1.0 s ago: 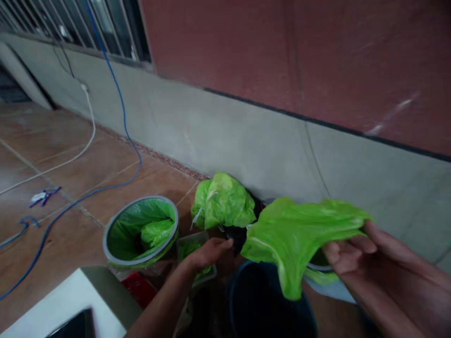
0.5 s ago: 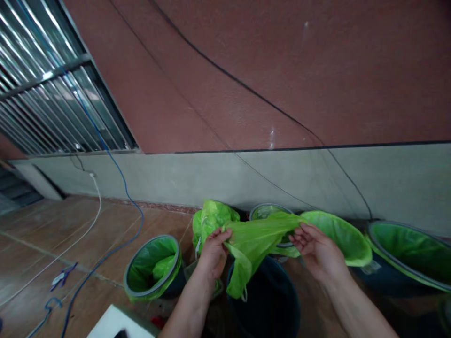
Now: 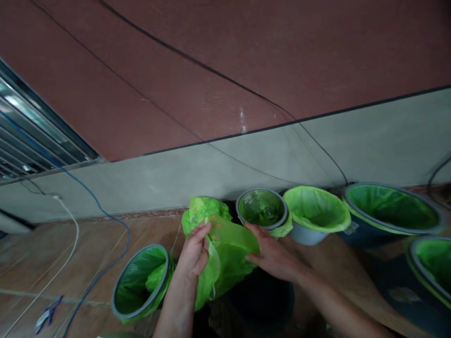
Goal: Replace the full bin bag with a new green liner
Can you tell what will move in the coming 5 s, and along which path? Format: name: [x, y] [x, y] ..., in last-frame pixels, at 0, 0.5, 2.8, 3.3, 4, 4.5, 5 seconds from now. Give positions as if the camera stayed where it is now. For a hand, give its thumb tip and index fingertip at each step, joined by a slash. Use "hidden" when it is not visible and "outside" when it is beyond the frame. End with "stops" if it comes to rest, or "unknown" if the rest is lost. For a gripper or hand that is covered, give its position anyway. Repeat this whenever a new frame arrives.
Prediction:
green plastic bin liner: [225, 255] [248, 258] [234, 241] [276, 256] [303, 240] [325, 266] [352, 260]
left hand: [211, 225]/[214, 223] [208, 242]/[208, 227] [171, 226]/[158, 226] [262, 239]/[257, 242] [249, 234]/[246, 239] [255, 234]/[256, 241] [262, 239]/[259, 240]
right hand: [251, 254]/[244, 224] [268, 228]/[259, 224] [283, 217]/[281, 216] unknown

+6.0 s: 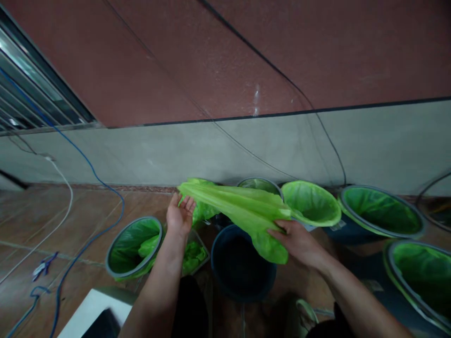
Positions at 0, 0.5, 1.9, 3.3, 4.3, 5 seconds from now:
green plastic bin liner: [243, 211] [293, 260] [299, 287] [328, 243] [234, 219] [229, 211]
left hand: [180, 196]/[184, 197] [259, 233]/[254, 231] [272, 252]/[266, 235] [260, 227]/[257, 227] [202, 202]/[203, 198] [197, 200]/[197, 197]

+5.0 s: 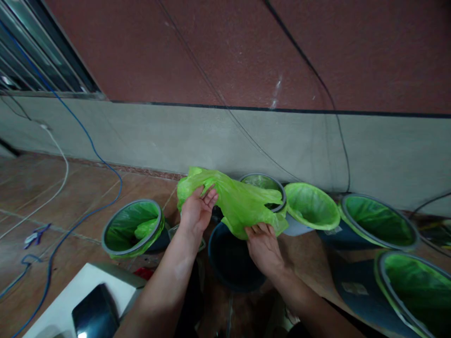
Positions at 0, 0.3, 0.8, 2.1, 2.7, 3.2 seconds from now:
green plastic bin liner: [236, 202] [224, 200] [256, 223] [251, 222] [229, 198] [241, 198]
left hand: [205, 185]/[206, 183] [182, 186]/[180, 183] unknown
right hand: [251, 237]/[245, 234] [256, 233]/[253, 231] [274, 218]/[273, 215] [278, 216]/[277, 209] [289, 216]/[285, 211] [308, 210]/[306, 202]

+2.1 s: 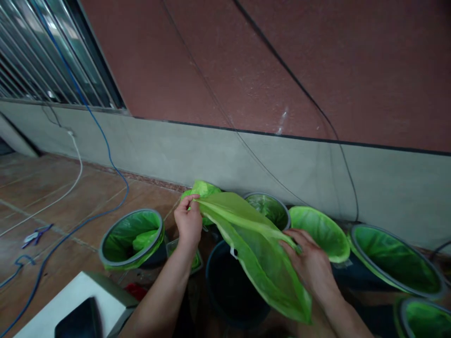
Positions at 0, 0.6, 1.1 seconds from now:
green plastic bin liner: [254, 246] [233, 217] [245, 219]
right hand: [283, 242]/[282, 234] [294, 243]/[290, 237] [314, 239]/[312, 230]

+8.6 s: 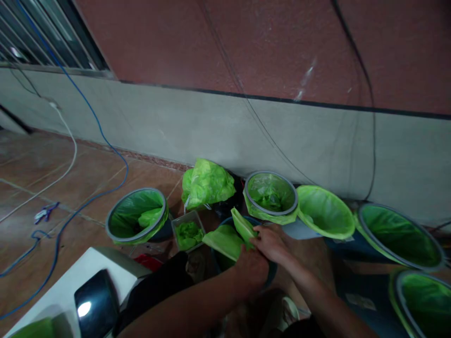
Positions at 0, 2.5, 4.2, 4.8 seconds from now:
green plastic bin liner: [231, 238] [243, 252] stops
left hand: [263, 274]/[266, 259] [230, 224]/[228, 215] [236, 213]/[236, 216] [230, 216]/[230, 219]
right hand: [254, 237]/[253, 233] [279, 248]/[278, 241] [265, 223]/[263, 225] unknown

